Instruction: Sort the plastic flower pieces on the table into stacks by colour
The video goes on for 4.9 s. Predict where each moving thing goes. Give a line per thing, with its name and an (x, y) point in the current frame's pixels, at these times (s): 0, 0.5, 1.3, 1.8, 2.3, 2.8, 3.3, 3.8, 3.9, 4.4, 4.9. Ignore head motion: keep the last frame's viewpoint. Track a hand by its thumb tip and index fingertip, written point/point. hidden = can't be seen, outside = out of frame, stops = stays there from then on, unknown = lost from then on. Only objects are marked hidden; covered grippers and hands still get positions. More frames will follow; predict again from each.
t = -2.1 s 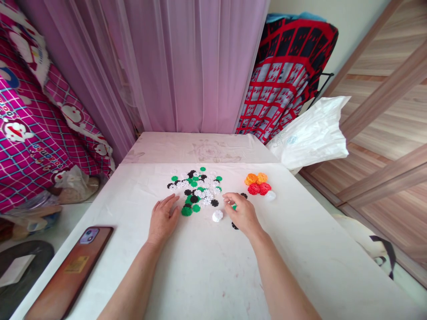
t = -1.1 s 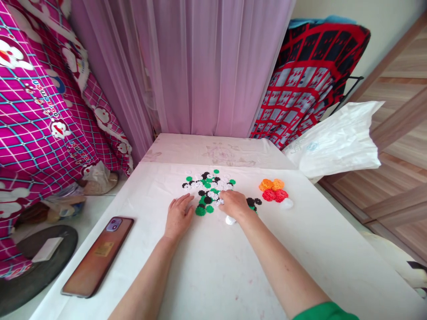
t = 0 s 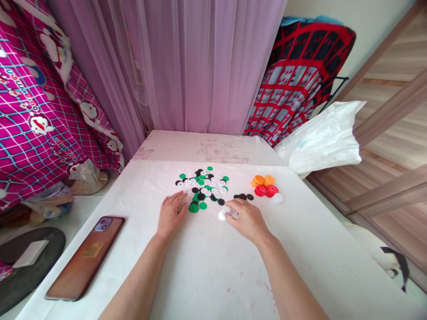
white flower piece: hidden hidden hidden hidden hidden hidden hidden (219, 193) (219, 193) (219, 192) (226, 210)
green flower piece: (203, 205) (203, 205) (203, 205) (203, 206) (205, 214) stops
left hand: (185, 203)/(188, 195) (185, 203)/(188, 195) (201, 215)/(203, 204) (200, 215)/(202, 205) (198, 212)/(201, 210) (208, 203)/(207, 197) (175, 199)/(177, 193) stops
right hand: (229, 213)/(224, 208) (229, 215)/(225, 211) (241, 205)/(236, 202) (242, 205)/(236, 204) (241, 205)/(236, 203) (241, 205)/(235, 202) (238, 201)/(232, 198) (218, 198)/(216, 193) (219, 197)/(217, 193) (222, 195)/(219, 191) (230, 214)/(225, 209)

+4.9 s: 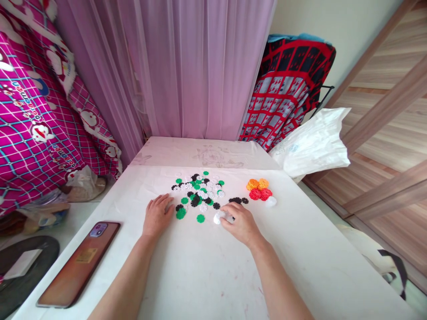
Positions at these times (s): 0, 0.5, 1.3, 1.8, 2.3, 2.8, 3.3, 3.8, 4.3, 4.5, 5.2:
white flower piece: hidden hidden (222, 194) (222, 213) hidden hidden hidden hidden hidden hidden hidden
white flower piece: hidden hidden hidden hidden hidden hidden (212, 194) (211, 193) (221, 210) (221, 213) hidden
right hand: (224, 218)/(219, 213) (228, 212)/(224, 210) (222, 194)/(223, 194) (224, 215)/(223, 211) (233, 217)/(226, 215) (232, 219)/(226, 225) (215, 198)/(211, 195) (212, 198)/(211, 196) (225, 216)/(222, 210) (225, 218)/(222, 212) (225, 224)/(223, 203)

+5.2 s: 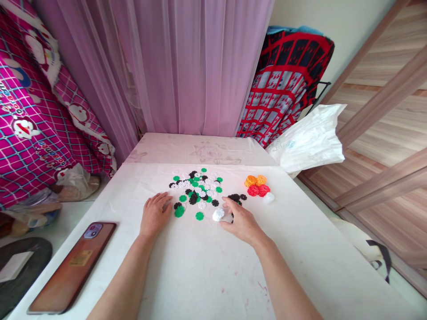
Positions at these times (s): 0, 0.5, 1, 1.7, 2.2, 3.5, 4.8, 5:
stack of white flower pieces: (218, 214) (219, 213) (234, 207) (259, 204) (259, 204) (261, 199) stops
right hand: (224, 221)/(221, 200) (219, 217)/(222, 197) (234, 212)/(239, 194) (256, 208)/(264, 196) (261, 218)/(259, 211) (270, 205)/(266, 205) (260, 208)/(255, 205) (260, 208)/(256, 205)

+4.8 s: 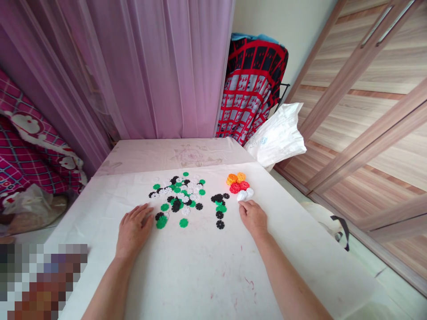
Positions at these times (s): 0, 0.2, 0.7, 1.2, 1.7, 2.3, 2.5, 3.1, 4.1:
left hand: (151, 215)/(152, 210) (151, 215)/(152, 209) (151, 215)/(153, 209) (151, 215)/(153, 210) (151, 215)/(152, 209) (151, 216)/(154, 209) (153, 218)/(155, 211) (161, 222)/(163, 211) (166, 217)/(164, 205)
right hand: (242, 206)/(238, 203) (243, 205)/(239, 203) (237, 204)/(234, 197) (237, 201)/(235, 195) (234, 207)/(230, 204) (214, 213)/(222, 200) (209, 210)/(218, 197) (198, 208)/(202, 195) (203, 205)/(199, 200)

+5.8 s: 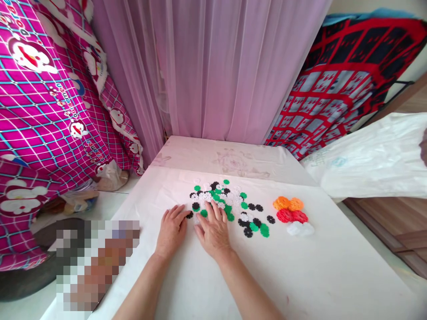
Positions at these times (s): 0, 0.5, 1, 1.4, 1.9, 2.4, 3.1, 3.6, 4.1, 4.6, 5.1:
small stack of white flower pieces: hidden (216, 231) (225, 225) stops
right hand: (197, 225)/(197, 215) (216, 231)/(217, 225) (225, 226)/(227, 224) (225, 226)/(228, 223) (243, 219)/(246, 214) (244, 218)/(247, 215) (228, 227)/(229, 223) (227, 227)/(228, 223) (228, 228)/(229, 225) (249, 220)/(250, 217) (251, 217)/(251, 214)

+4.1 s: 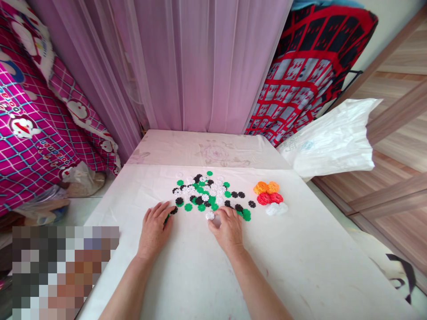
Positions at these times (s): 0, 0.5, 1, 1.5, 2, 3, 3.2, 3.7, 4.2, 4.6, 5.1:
right hand: (212, 218)/(214, 215) (232, 207)/(233, 205) (233, 204)/(233, 202) (232, 201)/(229, 201) (225, 203)/(226, 199) (212, 218)/(212, 213) (211, 219)/(211, 213) (211, 218)/(212, 215) (217, 212)/(216, 211) (225, 204)/(223, 203) (219, 202)/(221, 201)

